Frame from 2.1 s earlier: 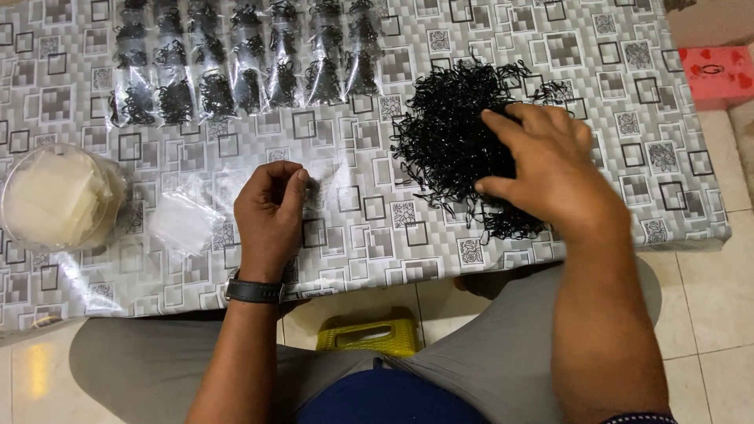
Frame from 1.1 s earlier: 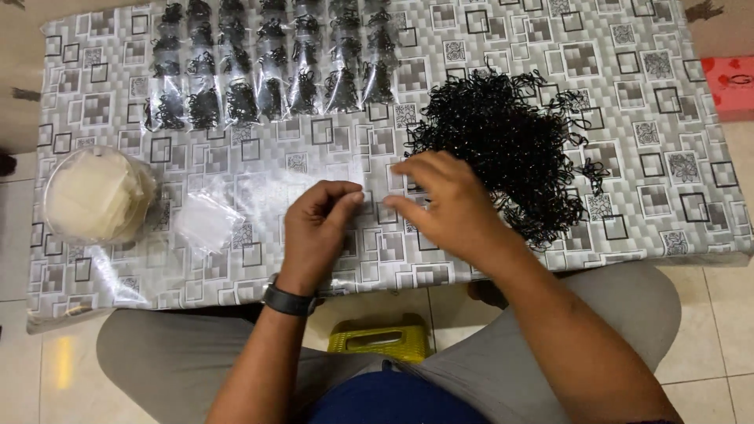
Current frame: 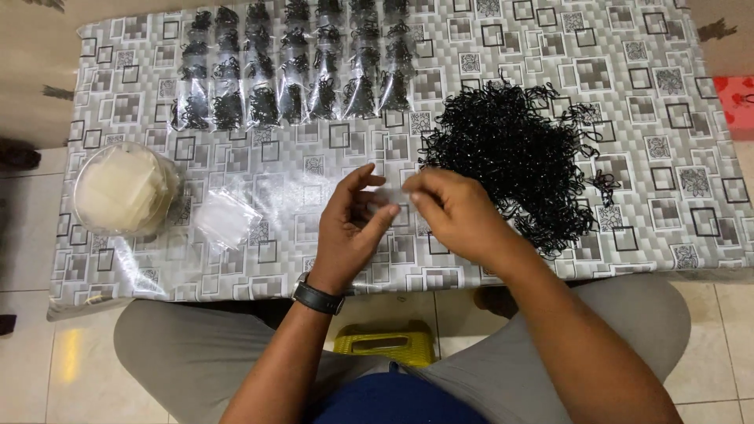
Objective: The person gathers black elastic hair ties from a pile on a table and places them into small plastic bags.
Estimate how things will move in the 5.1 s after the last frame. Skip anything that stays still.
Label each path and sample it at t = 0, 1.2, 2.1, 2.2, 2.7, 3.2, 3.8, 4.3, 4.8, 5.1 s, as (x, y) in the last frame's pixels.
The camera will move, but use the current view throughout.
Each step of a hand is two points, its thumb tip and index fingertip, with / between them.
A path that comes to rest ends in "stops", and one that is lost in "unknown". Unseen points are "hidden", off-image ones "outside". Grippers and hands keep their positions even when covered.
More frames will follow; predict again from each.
small clear plastic bag: (391, 198) (392, 200) (396, 196) (393, 196) (384, 196) (366, 191) (373, 189) stops
left hand: (397, 206)/(373, 165) (384, 203)/(379, 185) (399, 218)/(386, 168) (399, 218)/(383, 170) (389, 210)/(382, 170) (376, 200)/(353, 164) (378, 201)/(359, 167) stops
right hand: (415, 200)/(404, 197) (404, 195)/(404, 191) (409, 198)/(390, 192) (402, 208)/(380, 193) (399, 216)/(384, 192) (439, 182)/(433, 174) (487, 150)/(483, 136) (486, 156)/(479, 145) (502, 170)/(495, 161) (473, 187)/(473, 169)

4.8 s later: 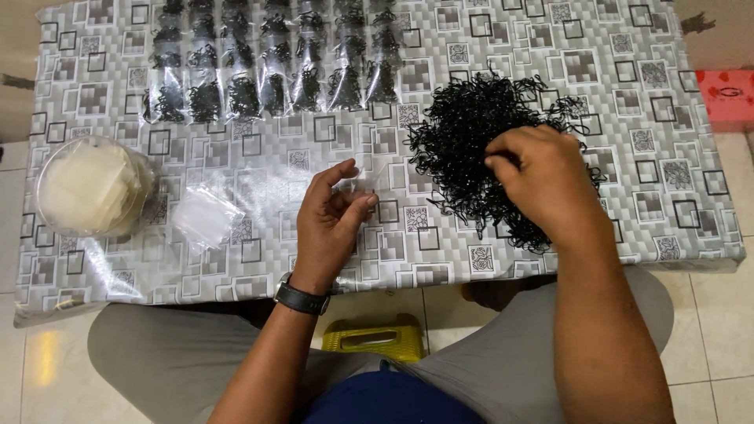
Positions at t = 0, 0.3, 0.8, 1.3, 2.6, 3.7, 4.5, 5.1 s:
right hand: (494, 163)/(487, 154) (465, 181)/(464, 162) (508, 164)/(516, 145) (456, 159)/(458, 125) (600, 133)/(603, 142) (558, 143)/(555, 131) (548, 140)/(540, 124) (511, 149)/(503, 135)

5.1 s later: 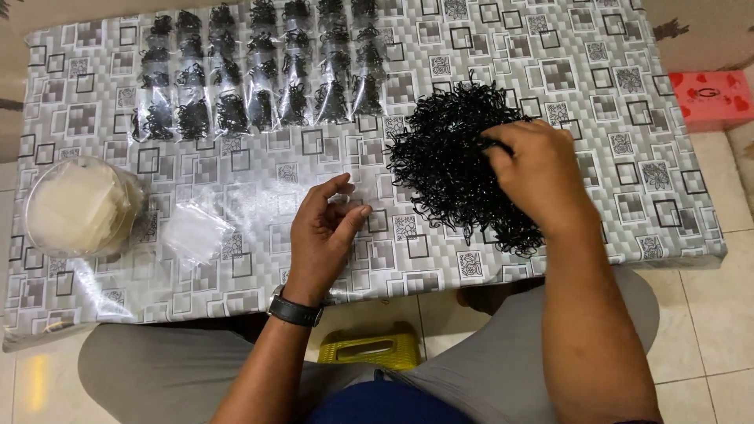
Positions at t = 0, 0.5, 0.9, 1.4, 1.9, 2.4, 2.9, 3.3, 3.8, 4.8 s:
pinch of black hair ties: hidden hidden (436, 161) (389, 182) (377, 196) (376, 195) (374, 198) hidden hidden hidden
pinch of black hair ties: hidden hidden hidden hidden hidden hidden (440, 159) (386, 185) (380, 194) (378, 199)
left hand: (363, 210)/(345, 176) (363, 209)/(345, 176) (372, 211)/(352, 177) (378, 214)/(360, 179) (375, 213)/(355, 177) (375, 213)/(354, 178) (375, 213)/(354, 177) (379, 214)/(358, 177) stops
right hand: (494, 154)/(486, 140) (472, 181)/(468, 167) (440, 170)/(436, 162) (396, 179)/(389, 174) (439, 163)/(432, 150) (431, 184)/(433, 157) (447, 161)/(440, 157) (401, 181)/(392, 178) (393, 185)/(396, 188) (393, 183)/(396, 187)

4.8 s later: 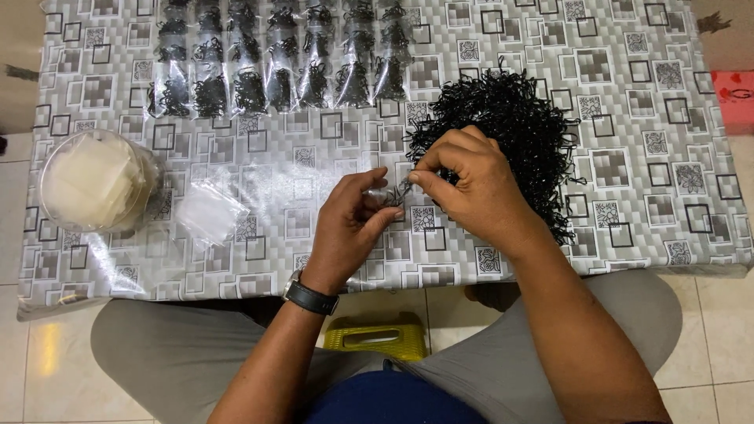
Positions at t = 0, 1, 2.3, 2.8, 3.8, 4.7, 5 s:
pinch of black hair ties: (399, 190) (399, 187) (396, 193) (396, 189) (384, 201) (394, 202) (397, 203)
right hand: (416, 174)/(419, 178) (439, 157)/(429, 149) (416, 190)/(412, 173) (415, 177)/(409, 173) (414, 211)/(396, 200) (407, 220)/(394, 207) (407, 219)/(418, 205)

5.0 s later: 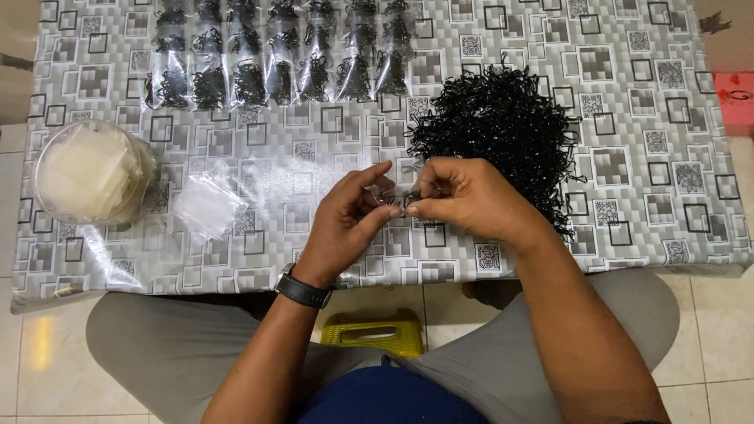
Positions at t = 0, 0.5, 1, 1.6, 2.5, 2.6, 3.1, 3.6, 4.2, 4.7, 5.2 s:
small clear plastic bag: (397, 199) (399, 192) (402, 200) (400, 200) (397, 196) (394, 198) (389, 213) (398, 209) (374, 193) (357, 192) (368, 195)
pinch of black hair ties: (398, 199) (395, 192) (395, 198) (387, 201) (374, 201) (372, 203) (374, 214) (387, 212) (373, 197) (360, 187) (371, 192)
left hand: (396, 208)/(385, 162) (403, 213)/(391, 162) (406, 217)/(396, 165) (407, 222)/(397, 178) (399, 216)/(388, 172) (397, 220)/(386, 173) (384, 235)/(376, 180) (392, 238)/(376, 175) (379, 221)/(363, 167) (363, 206)/(359, 182) (373, 217)/(368, 178)
right hand: (408, 215)/(419, 202) (418, 189)/(419, 189) (418, 201)/(410, 195) (412, 200)/(406, 195) (422, 180)/(417, 185) (420, 184)/(413, 187) (411, 203)/(401, 188) (419, 184)/(404, 177) (384, 171)/(384, 175) (432, 166)/(436, 147) (448, 184)/(445, 175)

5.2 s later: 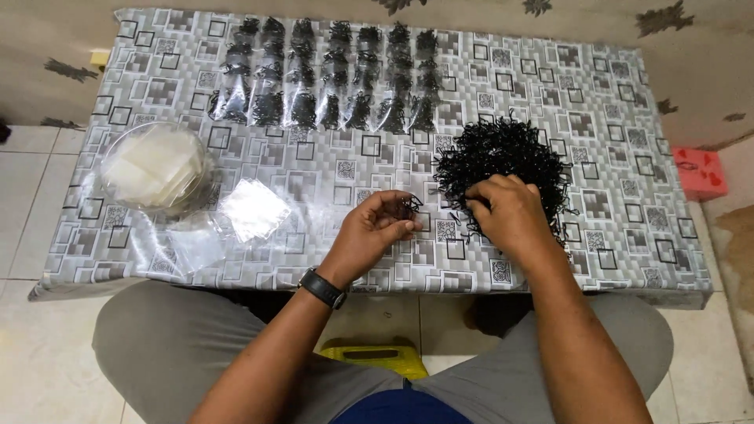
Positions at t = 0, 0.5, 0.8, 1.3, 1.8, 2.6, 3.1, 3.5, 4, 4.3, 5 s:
small clear plastic bag: (408, 207) (421, 215) (418, 217) (422, 214) (400, 205) (421, 217) (421, 218) (420, 214) (418, 213) stops
pinch of black hair ties: (410, 205) (422, 214) (420, 216) hidden hidden hidden hidden hidden hidden hidden hidden
pinch of black hair ties: (464, 200) (441, 189) (436, 191) (429, 210) (403, 199) hidden hidden hidden hidden hidden hidden
pinch of black hair ties: hidden hidden hidden hidden (451, 198) (434, 194) (428, 201) (430, 205) (425, 209) (419, 209) (419, 207)
left hand: (411, 226)/(408, 193) (419, 231)/(422, 202) (418, 231)/(420, 201) (420, 230)/(422, 198) (402, 208)/(401, 199) (420, 231)/(422, 205) (422, 232)/(423, 205) (422, 231)/(424, 201) (420, 229)/(420, 198) (416, 218)/(421, 207) (413, 222)/(417, 205)
right hand: (471, 206)/(467, 199) (447, 196)/(444, 188) (445, 196)/(442, 194) (443, 194)/(435, 191) (462, 205)/(460, 195) (443, 196)/(443, 187) (440, 199)/(431, 192) (448, 195)/(434, 188) (452, 197)/(438, 168) (456, 201)/(438, 172) (465, 188)/(470, 186)

